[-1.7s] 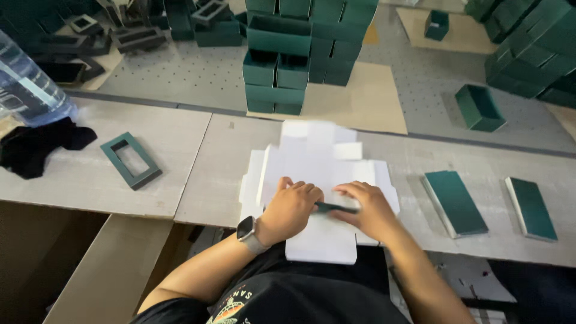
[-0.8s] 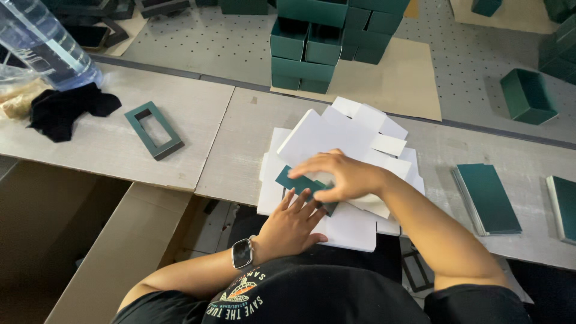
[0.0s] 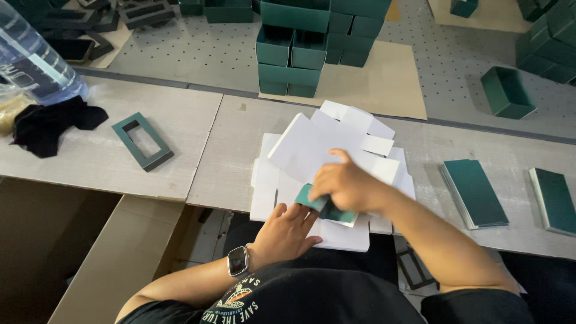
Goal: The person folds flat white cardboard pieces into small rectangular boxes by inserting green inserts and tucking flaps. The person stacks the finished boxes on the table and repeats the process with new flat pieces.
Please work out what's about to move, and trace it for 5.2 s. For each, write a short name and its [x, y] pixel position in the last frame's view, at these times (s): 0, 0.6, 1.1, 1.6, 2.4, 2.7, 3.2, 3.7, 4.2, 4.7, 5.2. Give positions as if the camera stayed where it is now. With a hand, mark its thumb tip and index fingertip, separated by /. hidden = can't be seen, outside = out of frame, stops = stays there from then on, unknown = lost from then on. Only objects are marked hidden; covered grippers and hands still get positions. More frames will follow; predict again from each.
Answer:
green and white folding cardboard box: [331, 164] [340, 173] [338, 187] [336, 195] [337, 191] [338, 191] [338, 190] [340, 182] [340, 184] [337, 178] [342, 187]
left hand: [319, 238]/[317, 210] [307, 233]/[295, 192] [284, 210]/[289, 194] [282, 205]/[278, 210] [312, 206]/[316, 204] [306, 209]/[317, 202] [296, 231]/[316, 201] [315, 208]/[310, 209] [315, 201]/[313, 180] [312, 201]/[313, 203] [335, 216]/[333, 219]
right hand: [333, 186]/[315, 195] [403, 141]/[402, 141] [408, 213]/[382, 205] [389, 221]/[388, 222] [366, 214]/[357, 214] [369, 217]/[357, 212] [369, 240]/[357, 212] [367, 214]/[367, 220] [366, 209]/[381, 192] [363, 208]/[363, 212] [341, 230]/[350, 230]

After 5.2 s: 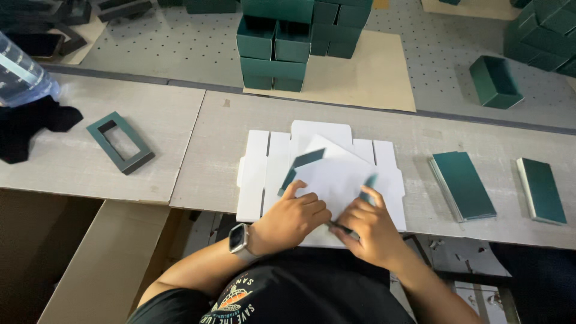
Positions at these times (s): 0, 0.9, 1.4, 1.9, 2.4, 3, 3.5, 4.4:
green and white folding cardboard box: [329, 184] [337, 189] [327, 206] [326, 184] [334, 211] [330, 191] [324, 181] [327, 193]
left hand: [322, 214]/[321, 218] [309, 218]/[317, 228] [288, 217]/[304, 233] [324, 223]/[307, 208] [296, 197]/[293, 197] [292, 202]/[291, 189] [290, 194]/[270, 151] [297, 205]/[295, 183]
right hand: [330, 228]/[339, 228] [327, 248]/[330, 232] [352, 248]/[350, 233] [328, 226]/[320, 215] [366, 216]/[368, 202] [369, 204]/[363, 193] [360, 196]/[357, 193] [360, 207]/[362, 211]

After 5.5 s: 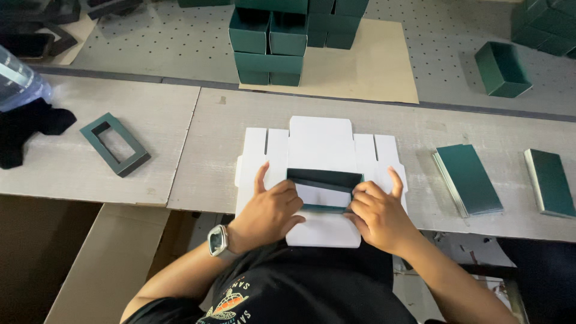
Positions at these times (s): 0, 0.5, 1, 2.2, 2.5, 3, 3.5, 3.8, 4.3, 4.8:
green and white folding cardboard box: [324, 190] [324, 227] [325, 225] [324, 228] [323, 223] [319, 216] [321, 214] [325, 204] [325, 201] [329, 198]
left hand: [303, 214]/[295, 209] [301, 241]/[283, 243] [302, 240]/[286, 241] [304, 243]/[286, 241] [300, 238]/[286, 238] [298, 233]/[278, 235] [298, 232]/[282, 232] [302, 223]/[294, 217] [307, 221]/[294, 217] [310, 219]/[295, 216]
right hand: [343, 214]/[354, 216] [345, 262]/[347, 257] [347, 262]/[346, 256] [348, 265]/[342, 254] [348, 262]/[336, 246] [336, 249]/[345, 238] [340, 252]/[368, 243] [339, 235]/[363, 229] [341, 226]/[353, 217] [459, 197]/[475, 184]

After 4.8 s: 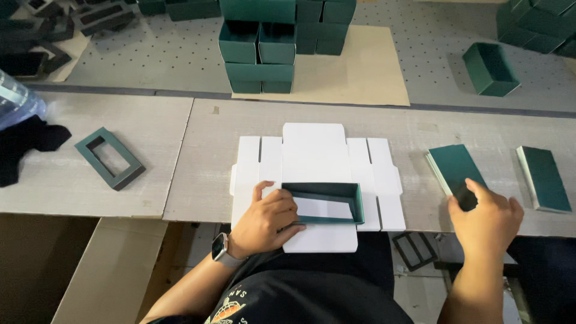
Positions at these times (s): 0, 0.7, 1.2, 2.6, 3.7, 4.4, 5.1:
green and white folding cardboard box: [324, 203] [318, 205] [314, 202] [314, 201] [308, 201] [310, 202] [315, 202]
green rectangular insert card: [459, 171] [381, 180] [310, 205] [313, 205] [303, 205] [293, 211] [297, 209]
left hand: [305, 225]/[291, 223] [277, 213]/[283, 183] [289, 211]/[290, 196] [280, 218]/[271, 191] [282, 231]/[276, 171] [282, 231]/[276, 167] [285, 232]/[282, 171]
right hand: [454, 196]/[469, 182] [408, 201]/[402, 202] [351, 223]/[334, 212] [346, 217]/[346, 194] [330, 212]/[325, 195] [310, 195]/[295, 204] [316, 213]/[298, 210]

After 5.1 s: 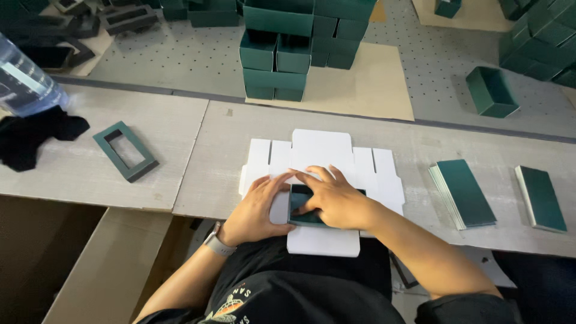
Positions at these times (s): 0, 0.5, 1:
green and white folding cardboard box: [322, 206] [327, 207] [335, 134]
green rectangular insert card: [306, 211] [321, 211] [331, 141]
left hand: [292, 232]/[293, 174] [292, 231]/[298, 184] [289, 216]/[267, 159]
right hand: [322, 216]/[305, 213] [344, 225]/[345, 204] [360, 160]/[356, 155]

